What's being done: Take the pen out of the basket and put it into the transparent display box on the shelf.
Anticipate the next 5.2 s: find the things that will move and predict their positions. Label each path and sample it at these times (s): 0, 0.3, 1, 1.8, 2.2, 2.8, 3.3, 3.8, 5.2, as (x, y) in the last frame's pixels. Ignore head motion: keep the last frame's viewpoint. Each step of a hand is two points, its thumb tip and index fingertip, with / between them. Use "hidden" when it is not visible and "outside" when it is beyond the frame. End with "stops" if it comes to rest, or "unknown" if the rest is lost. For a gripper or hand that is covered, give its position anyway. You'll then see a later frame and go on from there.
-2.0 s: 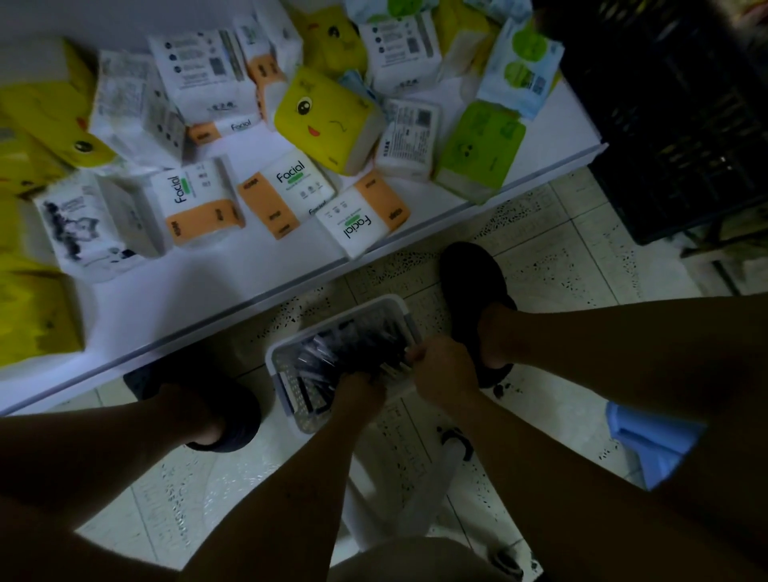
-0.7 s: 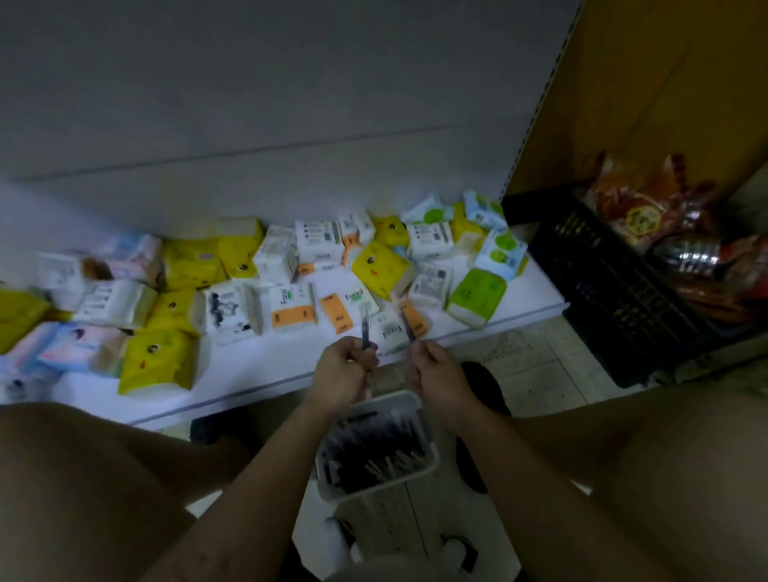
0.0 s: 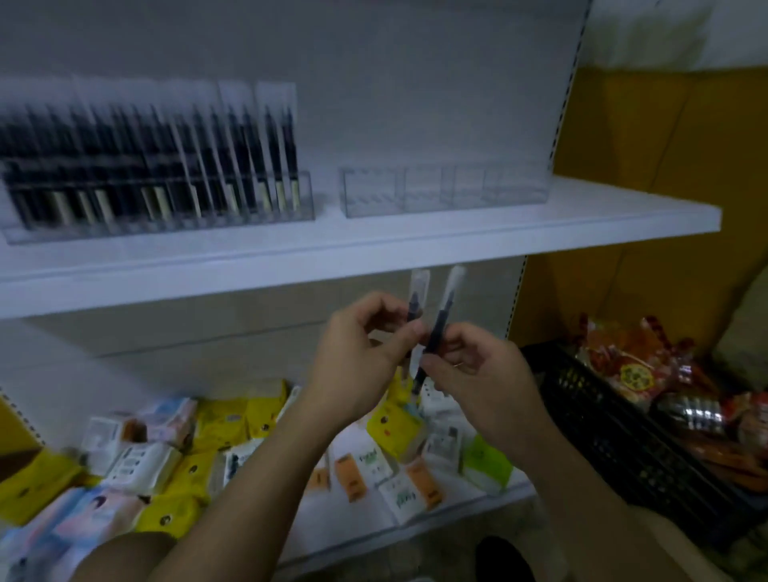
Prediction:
black pen with clear cap: (415, 317) (397, 223) (355, 110) (358, 124) (353, 148) (352, 155) stops
black pen with clear cap: (439, 326) (443, 216) (388, 114) (379, 117) (368, 147) (366, 156) stops
left hand: (421, 324)/(420, 321) (407, 188)/(399, 104) (366, 62)/outside (365, 104)/(372, 52) (359, 111)/(358, 69) (364, 134)/(353, 68) (372, 201)/(362, 137) (387, 445)/(374, 397) outside
right hand: (419, 355)/(421, 348) (430, 209)/(429, 203) (389, 69)/(394, 11) (379, 76)/(391, 33) (363, 109)/(360, 68) (375, 125)/(371, 61) (379, 204)/(385, 140) (391, 439)/(399, 386) outside

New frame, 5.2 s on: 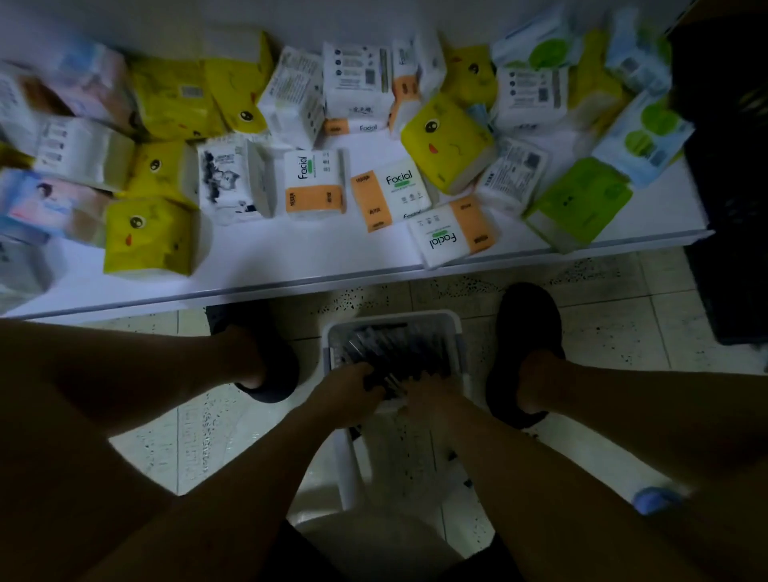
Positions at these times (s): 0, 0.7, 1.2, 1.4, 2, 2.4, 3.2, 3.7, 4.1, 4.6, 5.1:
black pen with clear cap: hidden hidden hidden hidden (395, 285) (431, 144) hidden hidden hidden hidden hidden
black pen with clear cap: hidden hidden hidden (423, 376) (425, 273) (516, 130) hidden hidden hidden hidden hidden
left hand: (381, 385)/(380, 372) (383, 387)/(377, 378) (377, 378)/(379, 376) (378, 354)/(382, 352) (407, 325)/(388, 246) (475, 116)/(484, 78) unknown
right hand: (398, 410)/(406, 383) (428, 381)/(423, 387) (424, 383)/(417, 381) (427, 383)/(428, 378) (425, 331)/(420, 353) (483, 224)/(511, 221) unknown

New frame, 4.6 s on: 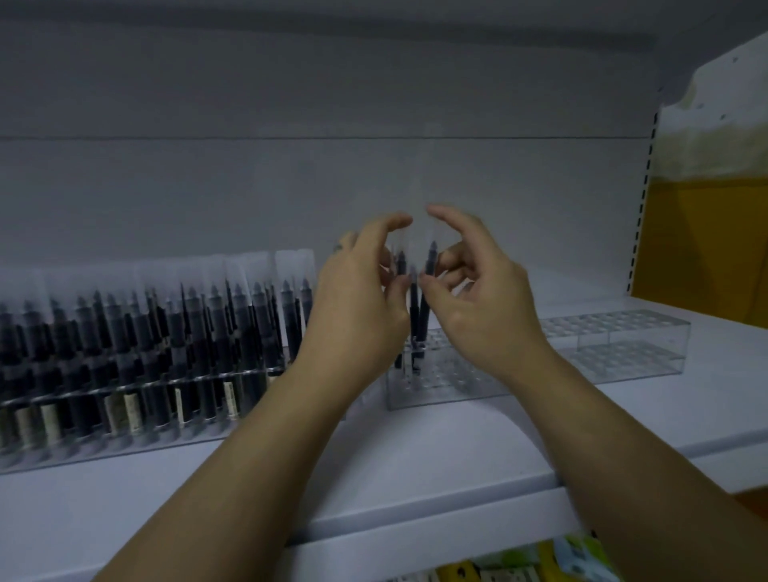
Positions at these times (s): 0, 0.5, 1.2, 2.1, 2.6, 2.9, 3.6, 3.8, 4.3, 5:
black pen with clear cap: (401, 288) (399, 305) (386, 318) stops
black pen with clear cap: (428, 286) (417, 311) (403, 316) stops
left hand: (402, 273)/(413, 213) (403, 293)/(415, 234) (392, 309)/(382, 214) outside outside outside outside outside outside outside
right hand: (423, 275)/(430, 207) (414, 295)/(415, 232) (403, 305)/(414, 219) outside/(436, 553) outside outside outside outside outside outside

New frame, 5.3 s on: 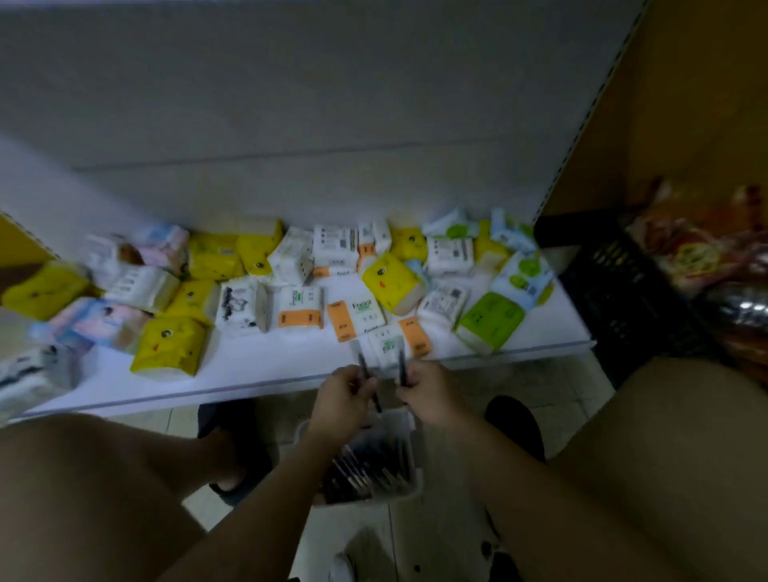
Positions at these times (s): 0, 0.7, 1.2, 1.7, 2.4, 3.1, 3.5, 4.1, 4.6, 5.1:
black pen with clear cap: (367, 378) (352, 45) outside outside outside outside stops
black pen with clear cap: (403, 371) (433, 59) outside outside outside outside stops
left hand: (374, 380)/(375, 384) (376, 47)/outside unknown
right hand: (398, 394)/(400, 395) (404, 54)/outside unknown

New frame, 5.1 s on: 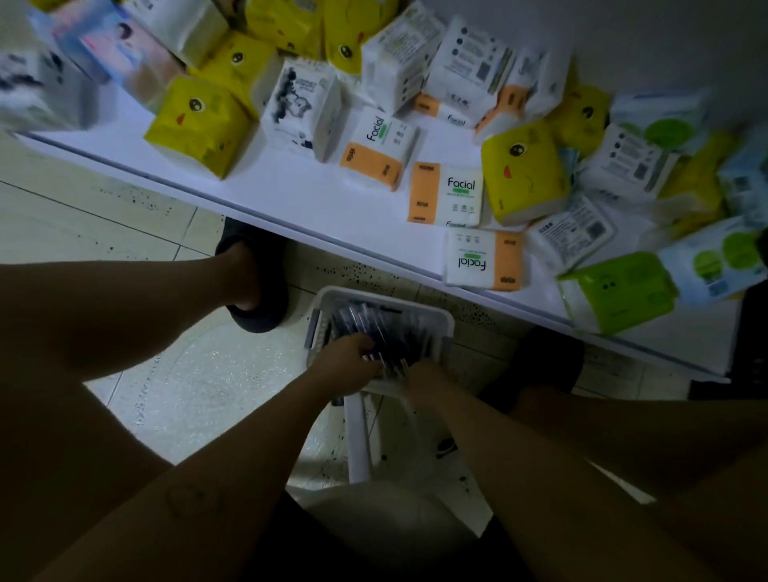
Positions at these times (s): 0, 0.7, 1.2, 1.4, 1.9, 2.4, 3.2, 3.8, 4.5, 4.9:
black pen with clear cap: hidden hidden hidden hidden (396, 327) (518, 228) hidden hidden hidden hidden
black pen with clear cap: hidden (424, 358) (420, 355) (426, 350) (445, 331) (564, 244) hidden hidden hidden hidden
left hand: (382, 362)/(379, 348) (403, 360)/(400, 342) (407, 351)/(397, 351) (393, 345)/(389, 350) (395, 340)/(401, 278) (538, 201)/(547, 192) unknown
right hand: (409, 386)/(414, 399) (419, 387)/(422, 384) (417, 385)/(417, 378) (420, 381)/(422, 382) (429, 364)/(424, 349) (524, 268)/(570, 214) unknown

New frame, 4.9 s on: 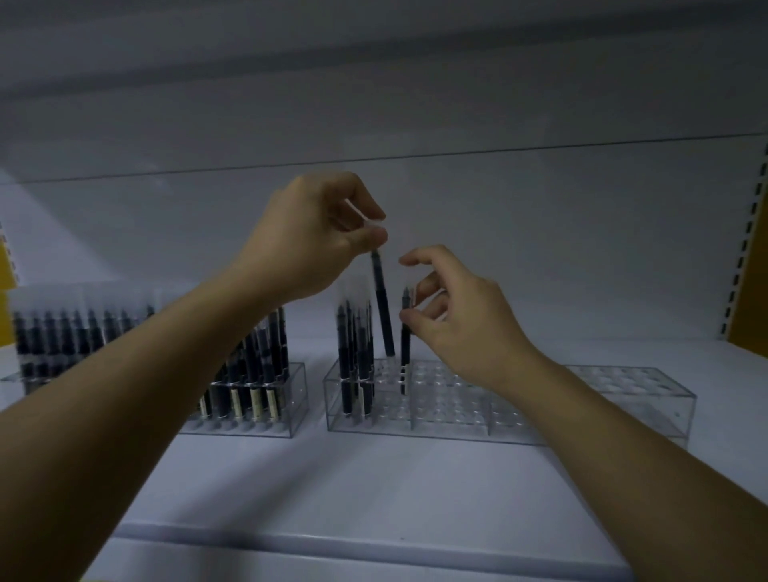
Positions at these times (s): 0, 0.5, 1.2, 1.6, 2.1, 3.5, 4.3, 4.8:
black pen with clear cap: (380, 290) (376, 290) (378, 282) (386, 297) (384, 326) (342, 417) hidden hidden
black pen with clear cap: (406, 330) (407, 332) (407, 334) (406, 335) (406, 339) (363, 418) hidden hidden
left hand: (389, 230)/(388, 218) (386, 225)/(382, 218) (385, 217)/(383, 210) (398, 233)/(394, 223) (398, 259)/(393, 260) outside outside outside
right hand: (399, 309)/(399, 259) (404, 307)/(400, 270) (406, 304)/(400, 270) (407, 303)/(401, 271) (407, 303)/(402, 271) outside outside outside

